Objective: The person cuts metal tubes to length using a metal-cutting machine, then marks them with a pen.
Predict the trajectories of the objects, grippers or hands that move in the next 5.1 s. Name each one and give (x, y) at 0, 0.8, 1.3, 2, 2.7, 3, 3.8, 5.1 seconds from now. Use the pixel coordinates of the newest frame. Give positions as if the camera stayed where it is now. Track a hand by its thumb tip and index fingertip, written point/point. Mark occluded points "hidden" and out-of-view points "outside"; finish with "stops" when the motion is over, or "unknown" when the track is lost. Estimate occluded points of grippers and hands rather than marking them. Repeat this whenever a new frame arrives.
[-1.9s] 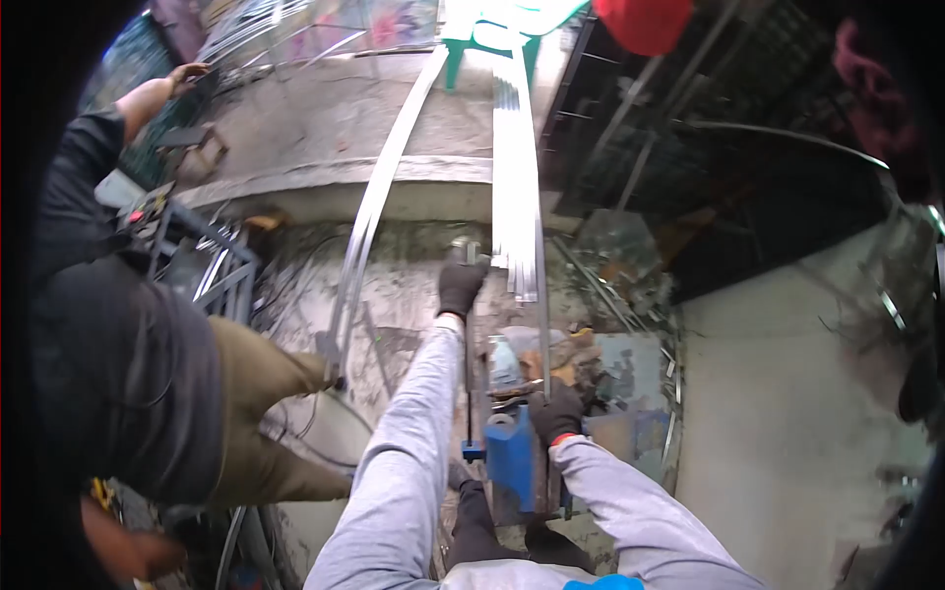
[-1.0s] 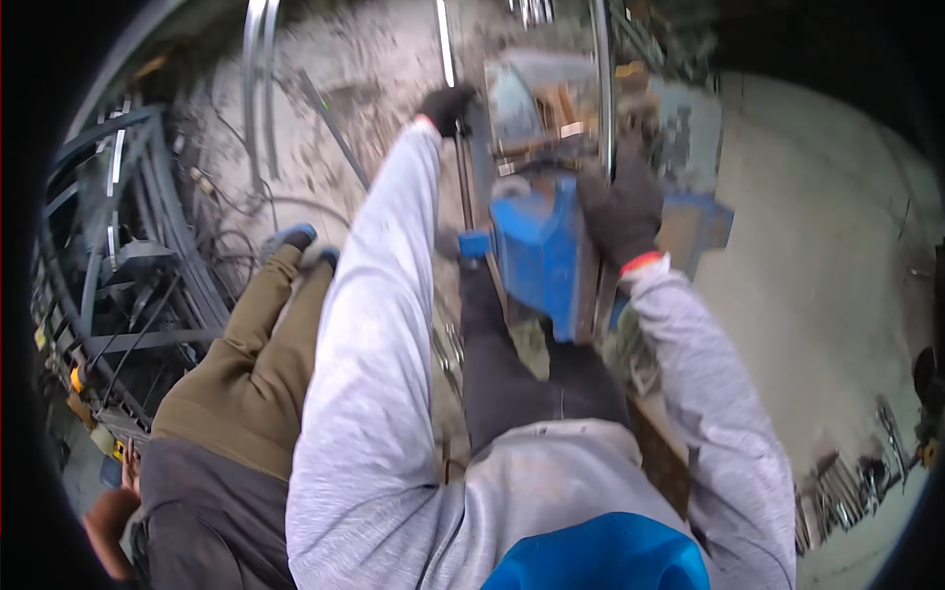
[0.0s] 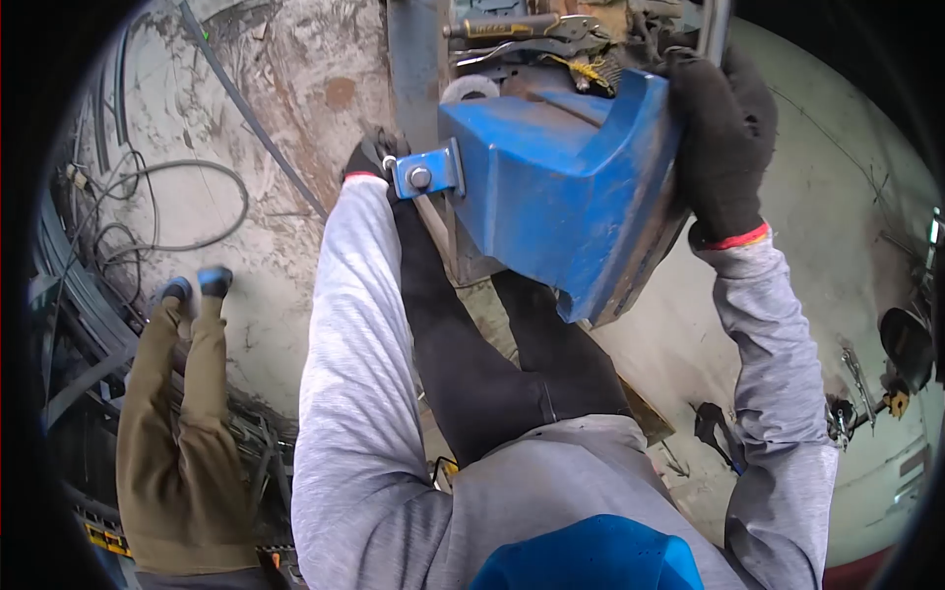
long steel tube: (715, 29) hidden hidden outside outside hidden hidden (916, 199)
short steel tube: (384, 155) (418, 277) (547, 292) hidden hidden hidden hidden hidden
vise handle rod: (396, 168) (402, 171) (402, 171) (385, 144) (444, 282) stops
left hand: (390, 136)/(395, 143) (416, 332)/(397, 315) (522, 323)/(517, 306) (428, 165)/(398, 153) outside/(514, 588) (386, 465)/(368, 442) (515, 539)/(501, 504) (553, 527)/(551, 491)
right hand: (689, 61)/(676, 51) (671, 36)/(671, 30) (695, 41)/(689, 24) (684, 44)/(676, 36) (673, 34)/(660, 23) (712, 67)/(700, 42) (699, 326)/(691, 334) (627, 343)/(615, 355)

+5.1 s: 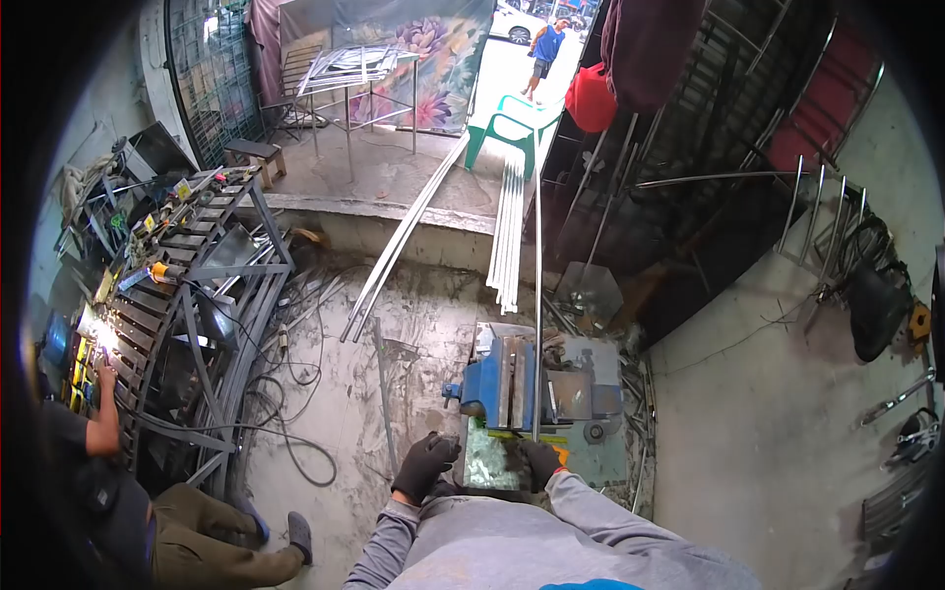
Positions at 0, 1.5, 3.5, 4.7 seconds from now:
long steel tube: (539, 295) (494, 330) (266, 156) hidden
left hand: (449, 443)/(457, 444) (468, 452)/(464, 455) (377, 568)/(364, 552) unknown
right hand: (524, 440)/(521, 452) (481, 507)/(474, 496) (332, 558)/(338, 564) outside

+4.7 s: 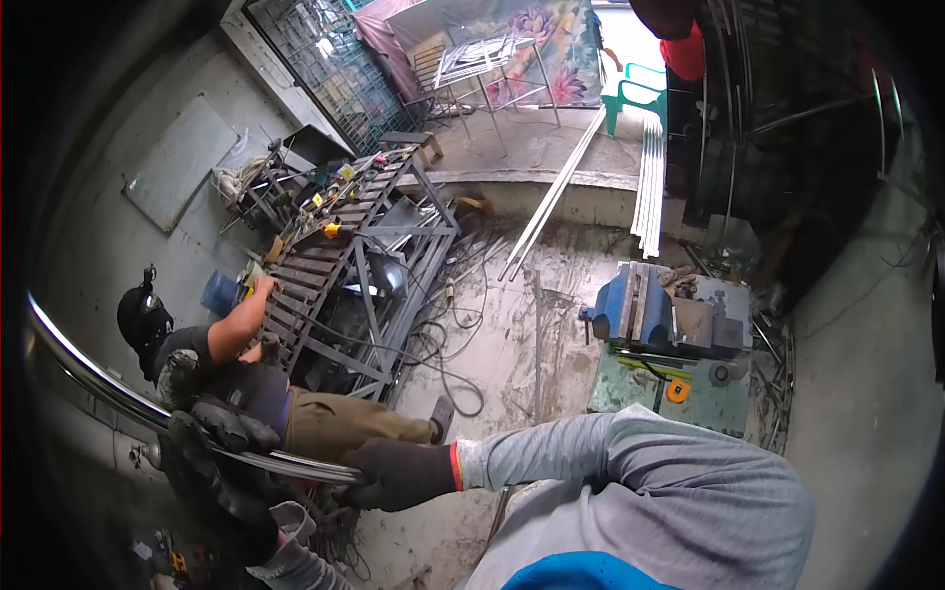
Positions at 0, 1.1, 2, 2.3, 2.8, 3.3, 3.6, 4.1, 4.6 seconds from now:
long steel tube: (155, 417) (420, 482) (470, 324) (560, 305) (585, 312) (587, 313) (569, 294) (592, 272) (592, 332)
left hand: (183, 432)/(215, 429) (181, 588)/outside (348, 567)/(336, 573) (462, 549)/(448, 543) (463, 569)/(454, 562) (488, 564)/(477, 561) (496, 481)/(488, 483) (539, 409)/(529, 409) (533, 438)/(523, 426)
right hand: (345, 503)/(346, 491) (433, 482)/(428, 469) (496, 282)/(527, 250) (552, 352)/(511, 371) (588, 300)/(574, 308) (554, 364)/(553, 368) (551, 310)/(550, 314) (576, 329)/(565, 337) (546, 418)/(539, 422)

